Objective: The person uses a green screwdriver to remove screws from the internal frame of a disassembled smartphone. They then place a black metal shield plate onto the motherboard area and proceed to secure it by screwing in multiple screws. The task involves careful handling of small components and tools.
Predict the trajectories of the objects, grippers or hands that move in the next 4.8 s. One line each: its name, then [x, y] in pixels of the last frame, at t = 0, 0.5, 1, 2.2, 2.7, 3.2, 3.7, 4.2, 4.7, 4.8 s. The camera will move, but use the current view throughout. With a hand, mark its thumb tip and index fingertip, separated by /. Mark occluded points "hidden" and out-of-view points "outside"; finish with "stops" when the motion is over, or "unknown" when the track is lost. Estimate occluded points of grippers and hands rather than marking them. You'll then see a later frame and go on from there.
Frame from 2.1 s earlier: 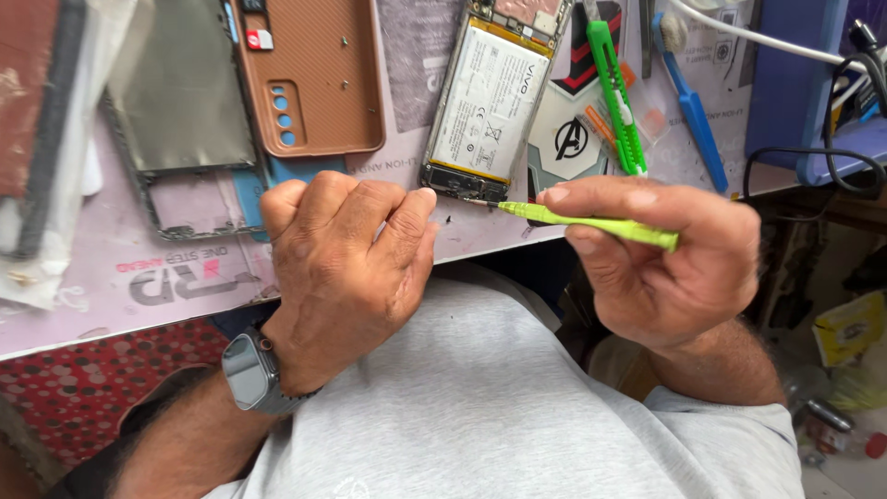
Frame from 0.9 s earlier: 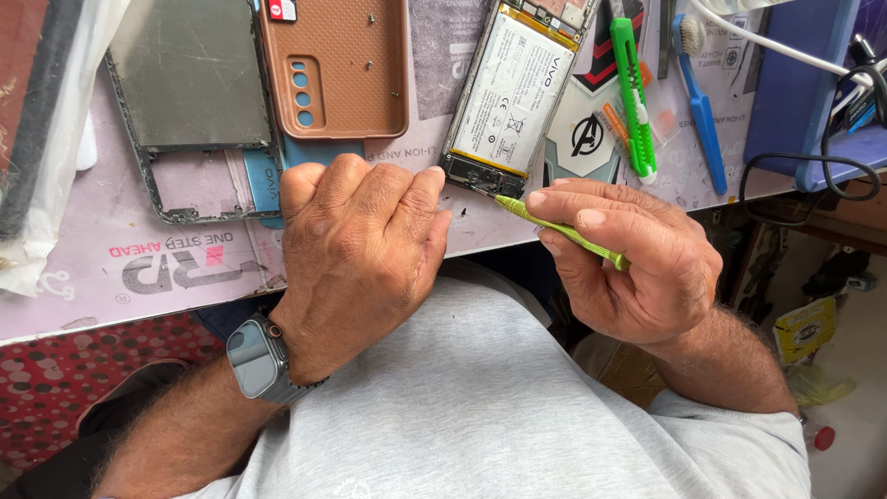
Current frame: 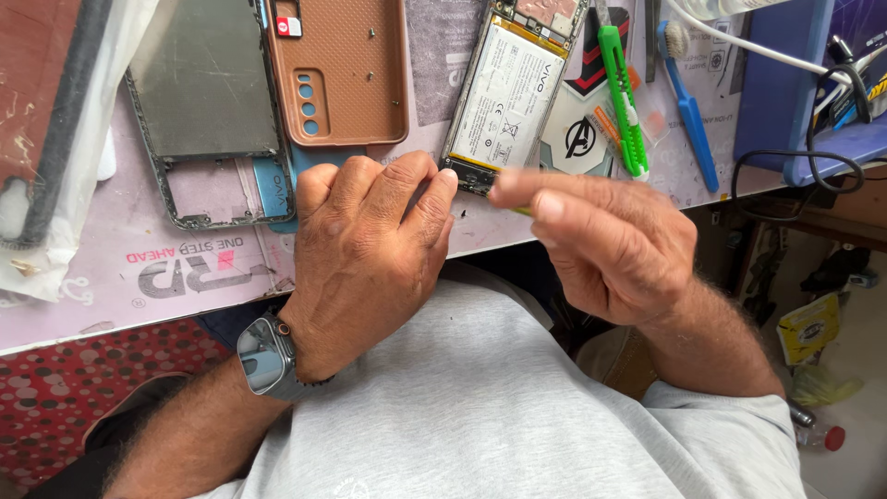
green screwdriver: [527, 211] [513, 205] [515, 199] [511, 200] [513, 203] [501, 191] [508, 190] [514, 190] [623, 209] [552, 241]
left hand: [448, 215]/[452, 171] [453, 215]/[459, 172] [453, 217]/[462, 171] [456, 218]/[463, 172] [455, 218]/[464, 175] [453, 211]/[460, 175] [445, 217]/[456, 174] [445, 220]/[459, 181] [412, 214]/[415, 168] [418, 207]/[428, 166]
right hand: [527, 228]/[535, 197] [522, 237]/[532, 200] [526, 227]/[534, 195] [520, 220]/[532, 191] [525, 218]/[534, 191] [555, 213]/[556, 198] [538, 210]/[561, 200] [543, 212]/[560, 204] [610, 212]/[622, 190] [552, 236]/[549, 205]

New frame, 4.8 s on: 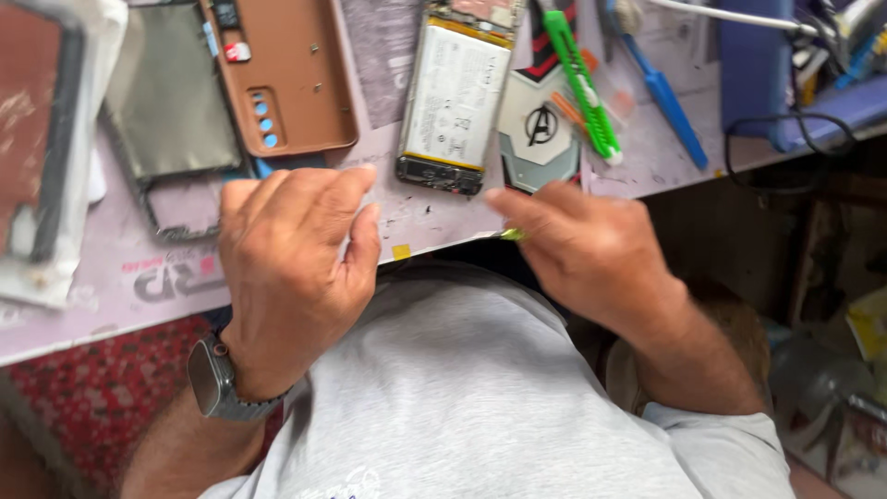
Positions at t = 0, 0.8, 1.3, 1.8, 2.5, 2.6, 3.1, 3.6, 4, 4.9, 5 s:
green screwdriver: [514, 234] [514, 229] [665, 134] hidden hidden hidden [637, 109] hidden hidden hidden hidden
black metal shield plate: hidden hidden hidden outside outside outside outside [531, 33] [500, 76] [543, 132] [550, 114]
left hand: [371, 210]/[370, 171] [397, 209]/[398, 176] [415, 213]/[416, 188] [327, 210]/[293, 164] [295, 201]/[272, 162] [303, 200]/[277, 160] [328, 167]/[308, 114] [200, 137]/[158, 96] [344, 111]/[336, 44] [488, 99]/[496, 66] [494, 88]/[503, 60]
right hand: [512, 229]/[498, 198] [508, 224]/[484, 187] [664, 145]/[686, 118] [456, 100]/[457, 83] outside outside outside [556, 27]/outside [537, 79]/[518, 40] [551, 150]/[557, 92] [554, 130]/[564, 100]

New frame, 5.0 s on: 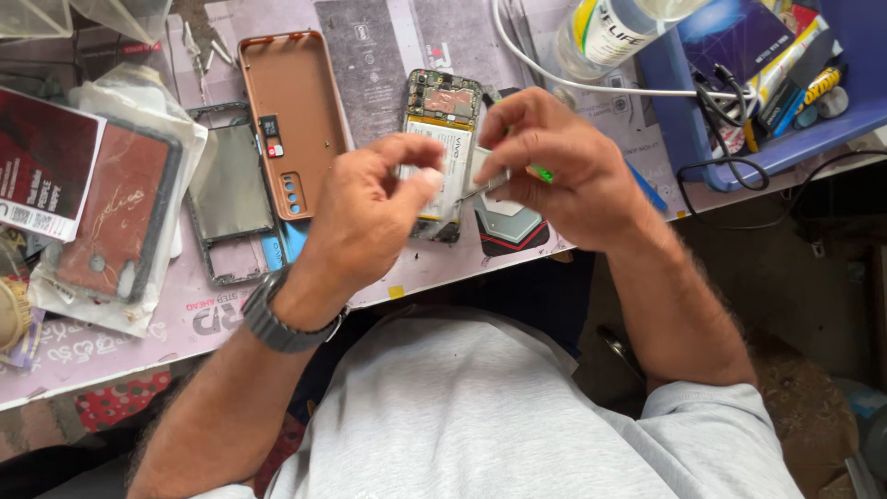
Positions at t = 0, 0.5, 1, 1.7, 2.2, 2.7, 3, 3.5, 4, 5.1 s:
black metal shield plate: [480, 189] [471, 157] [471, 164] [459, 89] [455, 88] [457, 82] [458, 85] [454, 104] [457, 100] [462, 102]
disassembled smartphone: [438, 155] [438, 155] [438, 155] [438, 155] [438, 155] [450, 141] [451, 144] [448, 164] [449, 158] [455, 165]
left hand: [438, 175]/[448, 155] [450, 160]/[457, 154] [404, 167]/[400, 128] [423, 143]/[414, 109] [421, 172]/[415, 143] [449, 224]/[441, 163] [437, 225]/[434, 182] [435, 234]/[427, 208] [422, 233]/[425, 207] [435, 116]/[442, 63]
right hand: [496, 199]/[491, 177] [493, 172]/[481, 132] [494, 173]/[486, 147] [476, 81]/[470, 61] [471, 80]/[472, 61] [462, 90]/[475, 59] [460, 96]/[474, 67] [460, 116]/[478, 88] [471, 120]/[479, 77] [469, 121]/[465, 79]

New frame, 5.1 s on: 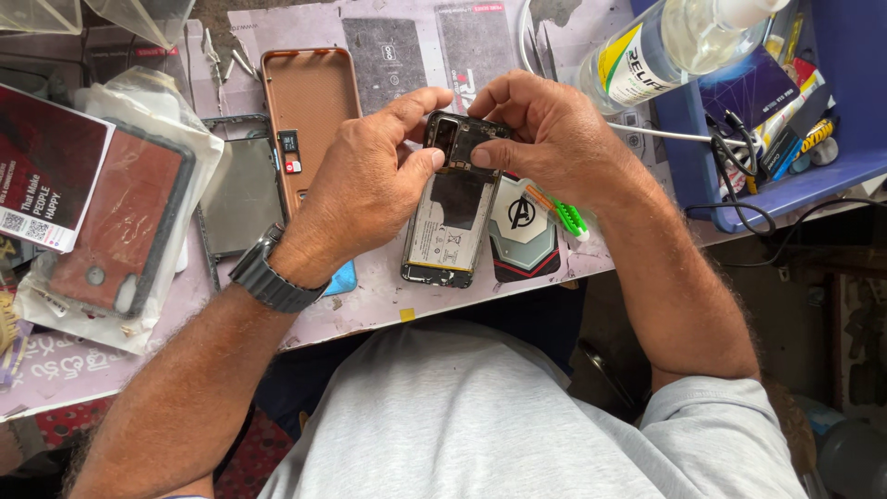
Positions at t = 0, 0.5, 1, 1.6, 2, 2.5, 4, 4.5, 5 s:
black metal shield plate: [464, 141] [467, 152] [472, 155] [474, 149] [475, 154] [473, 157] [469, 142] [470, 142] [460, 151]
left hand: [436, 155]/[445, 100] [437, 160]/[445, 123] [439, 150]/[452, 128] [439, 158]/[447, 109] [445, 156]/[447, 111] [449, 148]/[452, 135] [446, 136]/[452, 129] [440, 148]/[441, 117] [431, 159]/[434, 138]
right hand: [471, 160]/[468, 116] [486, 173]/[476, 135] [496, 192]/[494, 128] [507, 183]/[513, 125] [497, 165]/[497, 137] [494, 169]/[495, 138] [490, 141]/[494, 124] [475, 137]/[481, 132] [477, 152]/[498, 133]

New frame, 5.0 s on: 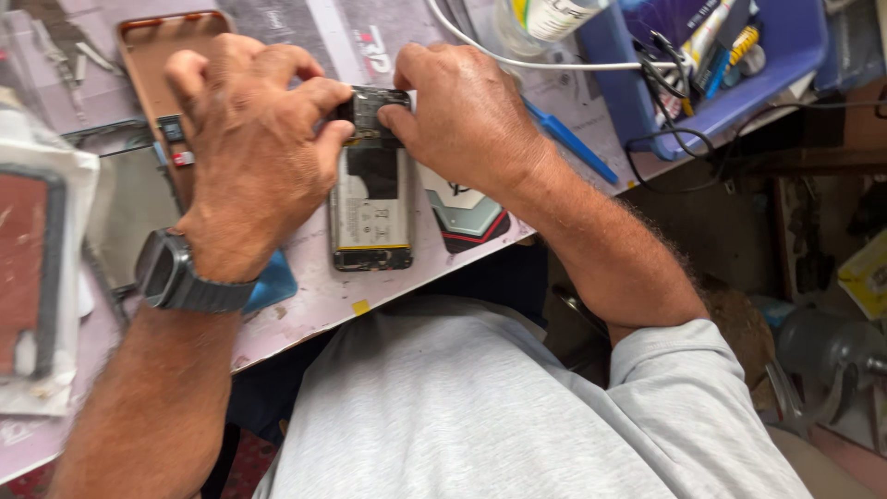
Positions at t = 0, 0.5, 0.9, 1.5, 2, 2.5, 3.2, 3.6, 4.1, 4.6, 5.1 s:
green screwdriver: hidden [525, 146] [532, 161] [229, 11] outside outside [250, 76] [271, 121] [263, 129] [271, 123] [271, 113]
tiny screw: hidden hidden hidden hidden [106, 53] [120, 74] [161, 143] [171, 177] [170, 181] [174, 182] [181, 185]
left hand: [340, 130]/[339, 105] [288, 138]/[286, 102] [119, 176]/[75, 148] [95, 157]/[80, 149] [27, 146]/[5, 149] [110, 146]/[83, 133] [177, 150]/[172, 162] [216, 176]/[180, 179] [216, 176]/[186, 183] stops
right hand: [392, 114]/[411, 89] [529, 146]/[535, 134] [538, 174]/[542, 153] [200, 46]/[191, 24] [129, 5]/outside outside [255, 76]/[267, 13] [288, 125]/[301, 29] [277, 131]/[287, 42] [277, 121]/[297, 35] [274, 110]/[294, 26]

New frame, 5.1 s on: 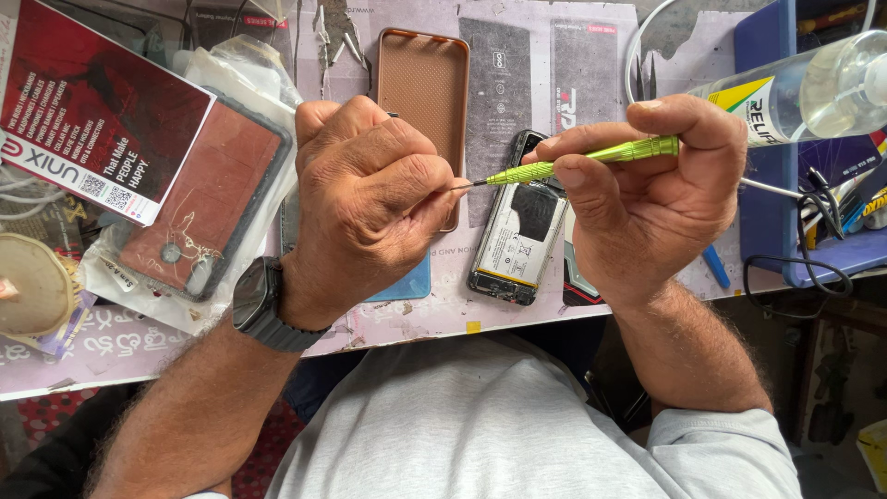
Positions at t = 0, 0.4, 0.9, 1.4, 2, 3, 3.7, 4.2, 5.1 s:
green screwdriver: [571, 164] [567, 178] [644, 176] [654, 185] [664, 208] [656, 204] [647, 208] [652, 206] [651, 182]
tiny screw: [455, 189] [453, 187] [535, 176] [551, 196] [557, 204] [555, 202] [549, 200] [559, 190] hidden
left hand: [471, 186]/[454, 189] [472, 186]/[449, 189] [481, 195]/[456, 181] [554, 220]/[550, 196] [554, 209]/[544, 209] [553, 205]/[540, 207] [551, 200]/[539, 202] [543, 211]/[532, 181] [538, 263]/[539, 181]
right hand: [571, 161]/[643, 114] [568, 179]/[637, 127] [649, 174]/[720, 141] [666, 184]/[722, 157] [667, 207]/[741, 177] [658, 205]/[726, 173] [648, 208]/[717, 182] [657, 208]/[729, 185] [638, 188]/[687, 164]

